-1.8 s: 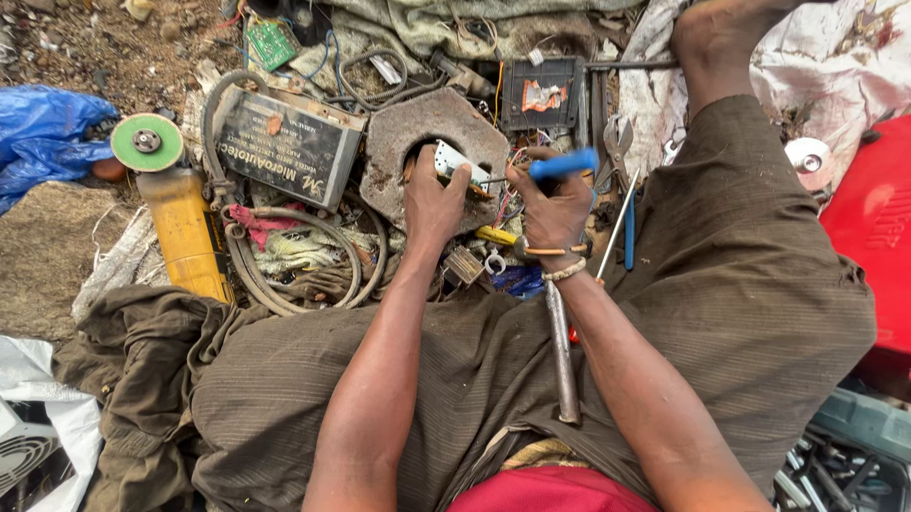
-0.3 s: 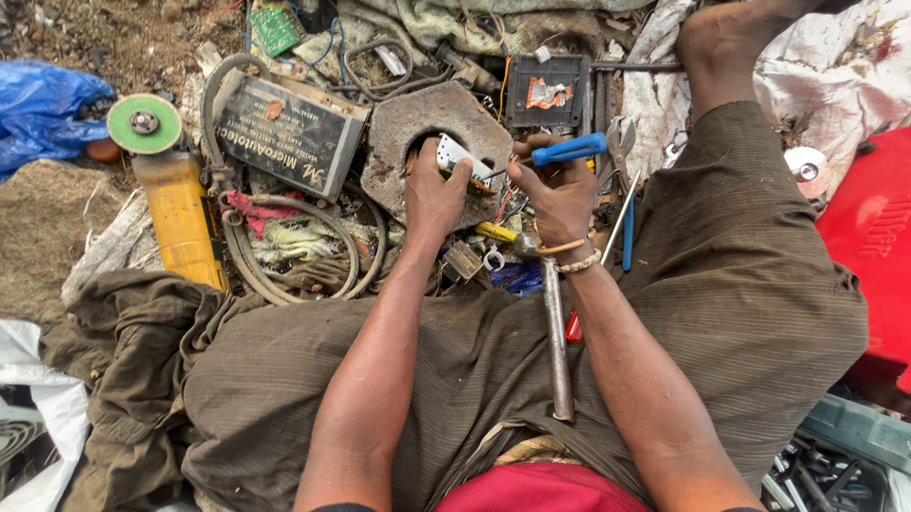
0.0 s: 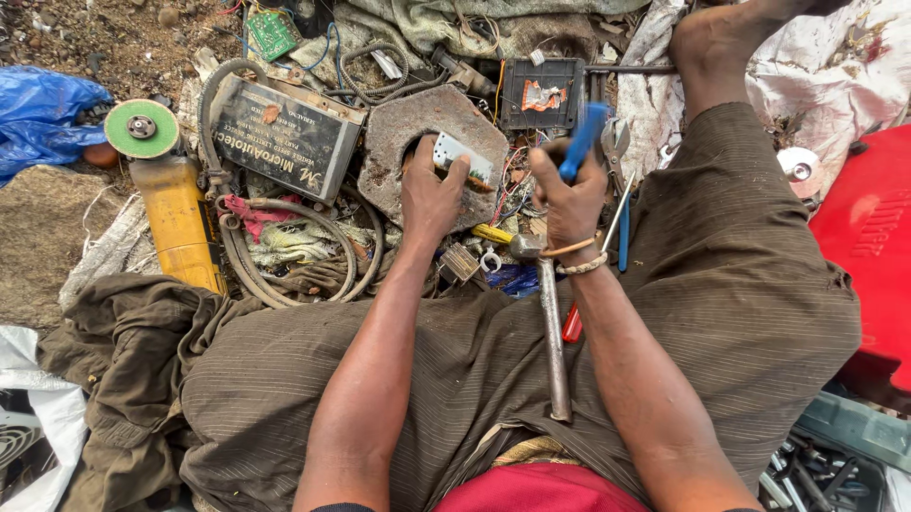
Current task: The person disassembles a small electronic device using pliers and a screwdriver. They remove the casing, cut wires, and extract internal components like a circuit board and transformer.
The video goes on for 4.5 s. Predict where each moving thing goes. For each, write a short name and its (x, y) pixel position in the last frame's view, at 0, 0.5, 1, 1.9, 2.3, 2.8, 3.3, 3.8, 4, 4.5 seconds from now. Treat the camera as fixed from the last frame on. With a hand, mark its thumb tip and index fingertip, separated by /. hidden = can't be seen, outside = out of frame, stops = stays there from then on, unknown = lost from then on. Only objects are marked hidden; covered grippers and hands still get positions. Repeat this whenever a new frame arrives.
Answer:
blue-handled screwdriver: (578, 154) (529, 171) (527, 172) (540, 170) (571, 150) (596, 185) (625, 183) (483, 252) (517, 275) (528, 298)
perforated silver metal plate: (463, 158) (488, 155) (489, 160) (496, 162) (480, 148) (538, 150) (456, 125) (455, 113) (459, 112) (467, 120)
small circuit board: (478, 183) hidden hidden hidden hidden hidden (481, 143) (493, 166) (497, 174) (510, 198)
left hand: (463, 161)/(454, 153) (494, 162)/(480, 143) (494, 168)/(479, 152) (499, 168)/(488, 157) (482, 155)/(465, 135) (536, 156)/(514, 119) (456, 118)/(420, 105) (452, 127)/(439, 101) (464, 141)/(453, 107) (456, 127)/(457, 118)
right hand: (534, 153)/(541, 153) (503, 172)/(510, 183) (500, 179)/(507, 184) (508, 180)/(512, 174) (538, 150)/(542, 152) (598, 145)/(576, 141) (618, 139)/(604, 136) (463, 254)/(472, 227) (507, 252)/(527, 223) (534, 195)/(526, 178)

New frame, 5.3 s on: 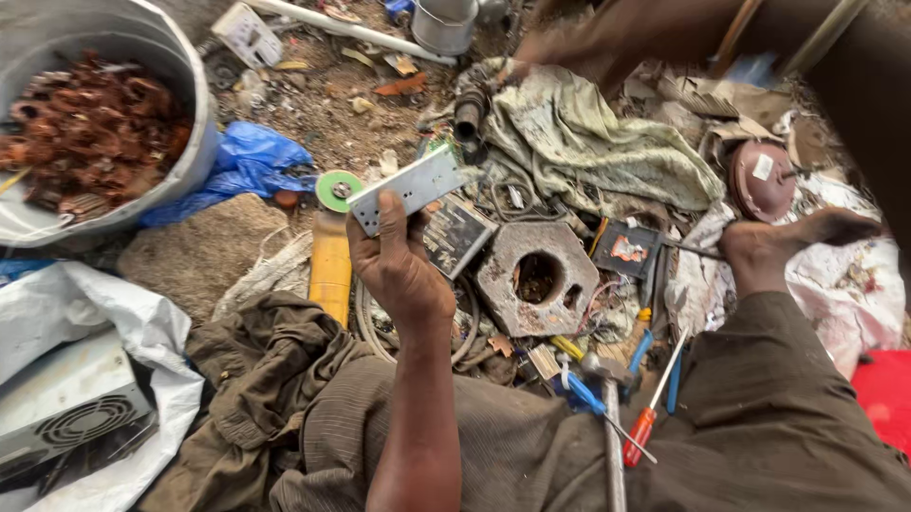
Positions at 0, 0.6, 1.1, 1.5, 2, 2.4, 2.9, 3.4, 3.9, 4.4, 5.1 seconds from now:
perforated silver metal plate: (406, 189) (552, 224) (583, 251) (568, 343) (600, 384) hidden hidden hidden hidden hidden hidden
black plastic device with orange label and wires: (626, 249) (626, 249) (626, 249) (626, 249) (626, 249) (626, 249) (626, 249) (626, 249) (611, 252) (689, 287) (695, 252)
small transformer: (545, 361) (545, 361) (545, 361) (545, 361) (545, 361) (545, 361) (545, 361) (545, 361) (545, 361) (545, 361) (574, 344)
left hand: (386, 202)/(380, 191) (522, 221)/(521, 209) (528, 245)/(546, 217) (439, 205)/(425, 182) (436, 205)/(418, 186) (419, 205)/(394, 184) (407, 197)/(387, 183) (332, 201)/(302, 179) (368, 203)/(341, 183) (381, 197)/(355, 175) (531, 344)/(557, 288)
right hand: (557, 118)/(547, 86) (596, 326)/(583, 311) (628, 276)/(632, 247) (592, 335)/(587, 322) (602, 353)/(590, 352) (540, 37)/(527, 6) (608, 393)/(606, 378) (577, 433)/(579, 410) (596, 276)/(629, 219) (661, 292)/(722, 287) (547, 350)/(552, 326)

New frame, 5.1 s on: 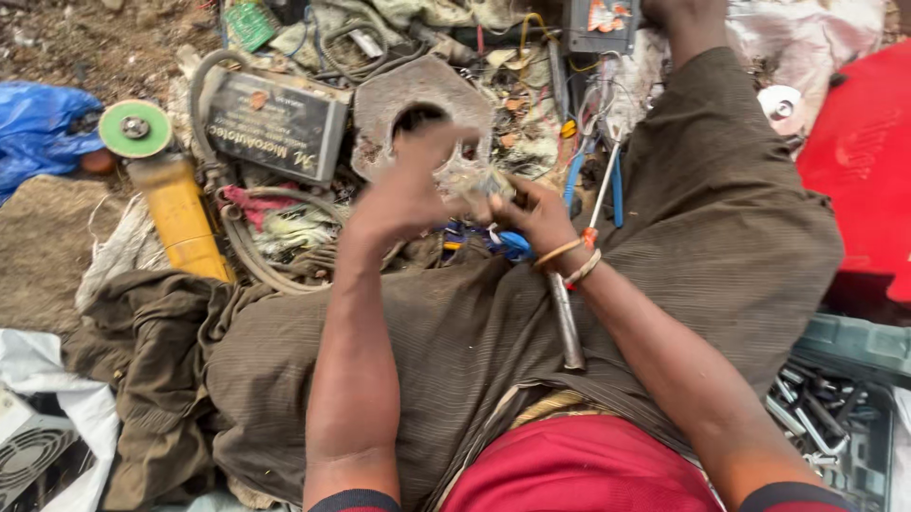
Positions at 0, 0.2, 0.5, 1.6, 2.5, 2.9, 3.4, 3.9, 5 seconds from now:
blue-handled screwdriver: (518, 247) (518, 247) (507, 233) (593, 194) (539, 226) (541, 224) (529, 230) (503, 218) (515, 188)
small transformer: (487, 193) (509, 174) (473, 172) hidden (472, 171) (472, 170) (470, 169) (472, 166) (474, 175)
left hand: (462, 209)/(464, 137) (481, 208)/(505, 144) (467, 202)/(470, 139) (452, 194)/(444, 153) (469, 197)/(459, 152) (473, 202)/(459, 150) (472, 202)/(459, 148) (471, 199)/(456, 147) (481, 195)/(464, 151)
right hand: (492, 206)/(495, 177) (509, 183)/(507, 163) (495, 247)/(500, 227) (587, 182)/(571, 182) (526, 231)/(528, 209) (531, 229)/(532, 211) (521, 236)/(523, 218) (505, 244)/(502, 216) (492, 187)/(507, 175)

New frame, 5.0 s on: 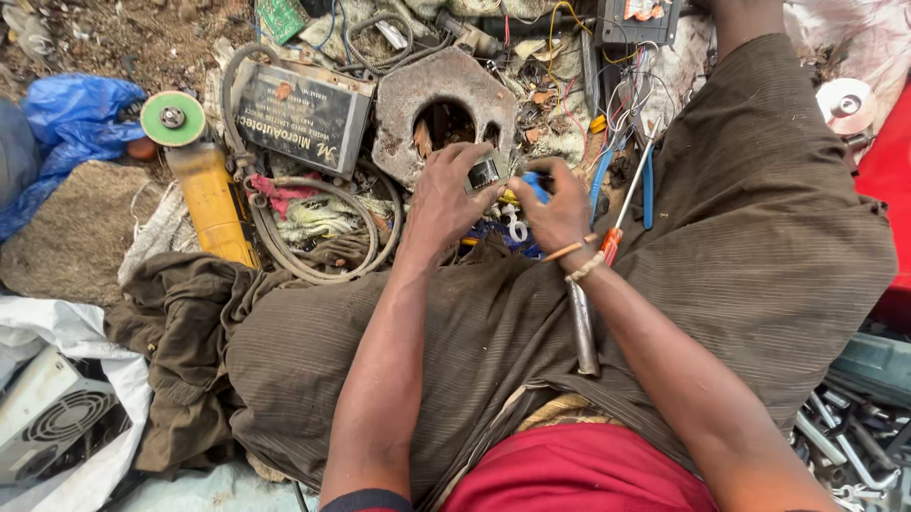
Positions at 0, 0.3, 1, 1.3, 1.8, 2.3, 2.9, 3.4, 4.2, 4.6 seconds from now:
blue-handled screwdriver: (534, 185) (520, 174) (520, 173) (534, 179) (536, 212) (527, 195) (517, 187) stops
small transformer: (487, 172) (489, 168) (484, 170) (489, 170) (499, 156) (506, 151) (504, 152) stops
left hand: (502, 190)/(486, 144) (495, 181)/(464, 178) (461, 173)/(459, 180) (491, 198)/(477, 145) (509, 180)/(489, 135) (511, 173)/(493, 130) (506, 174)/(495, 134) stops
right hand: (515, 181)/(532, 169) (497, 180)/(519, 168) (497, 179)/(520, 167) (521, 179)/(537, 161) (529, 217)/(532, 186) (540, 210)/(537, 181) (539, 214)/(531, 186) (539, 217)/(532, 184) (533, 221)/(527, 189) (540, 214)/(532, 188)

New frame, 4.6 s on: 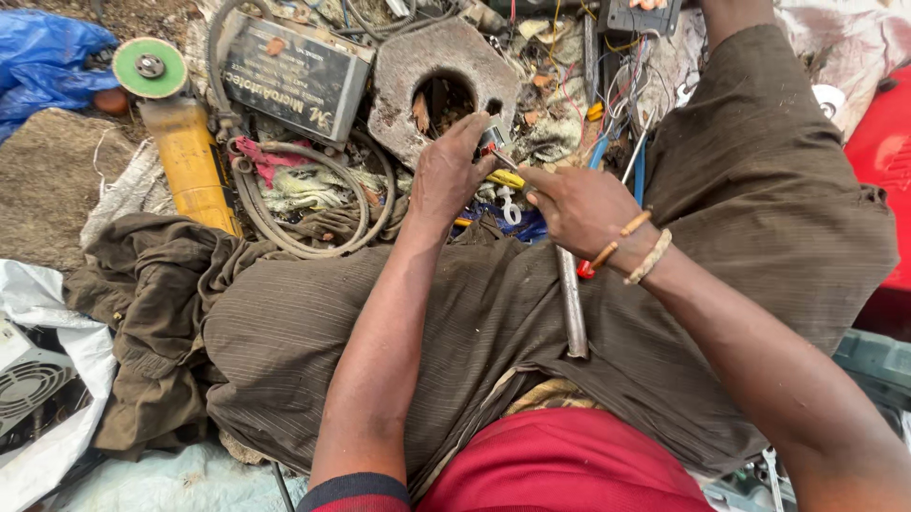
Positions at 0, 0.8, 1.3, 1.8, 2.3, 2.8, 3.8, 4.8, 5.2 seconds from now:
blue-handled screwdriver: (512, 166) (533, 175) (545, 213) (597, 210) (601, 230) (518, 252) (518, 228) stops
black plastic device with orange label and wires: (641, 10) (641, 10) (641, 10) (641, 10) (641, 10) (641, 10) outside (460, 109) (499, 125)
left hand: (495, 162)/(486, 115) (505, 159)/(484, 113) (495, 162)/(474, 108) (291, 213)/(268, 214) (151, 381)/(126, 381) (322, 128)/(292, 110) (362, 100)/(349, 91) (476, 182)/(474, 107) (462, 189)/(490, 122)
right hand: (532, 199)/(525, 172) (544, 198)/(537, 174) (548, 230)/(548, 206) (585, 208)/(582, 181) (581, 224)/(580, 192) (512, 282)/(502, 267) outside (506, 167)/(502, 88) (528, 146)/(523, 72)

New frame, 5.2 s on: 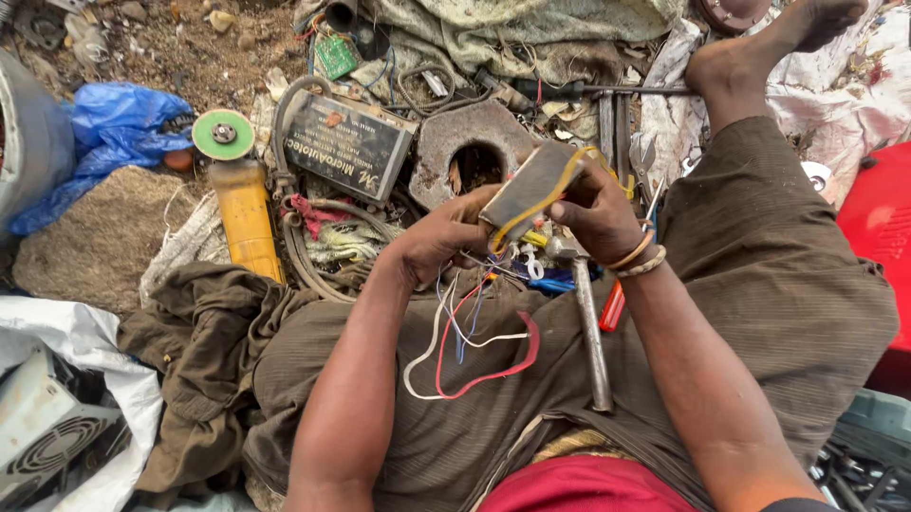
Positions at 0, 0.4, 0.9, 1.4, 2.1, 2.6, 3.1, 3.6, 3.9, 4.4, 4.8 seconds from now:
black plastic device with orange label and wires: (531, 192) (518, 189) (499, 191) (518, 189) (500, 182) (498, 179) (497, 180) (499, 179) (504, 182) (527, 226) (508, 199)
metal-handled hammer: (589, 320) (589, 320) (589, 320) (589, 320) (588, 319) (590, 298) (623, 219) (590, 211) (683, 175) (732, 169) (600, 299)
red-handled screwdriver: (622, 279) (622, 279) (622, 279) (622, 279) (622, 279) (606, 262) (588, 270) stops
left hand: (489, 246)/(514, 186) (479, 190)/(468, 167) (307, 150)/(303, 150) (447, 162)/(419, 103) (491, 214)/(479, 170) (484, 197)/(484, 172) (486, 208)/(483, 157) (483, 209)/(483, 156) (481, 211)/(489, 160) (481, 211)/(498, 188) (465, 216)/(467, 151)
right hand: (553, 210)/(547, 144) (518, 207)/(561, 170) (517, 200)/(538, 183) (516, 216)/(546, 167) (566, 307)/(591, 260) (568, 267)/(568, 269) (584, 249)/(624, 192) (573, 220)/(591, 199) (638, 216)/(654, 183) (680, 218)/(699, 177) (588, 268)/(577, 264)

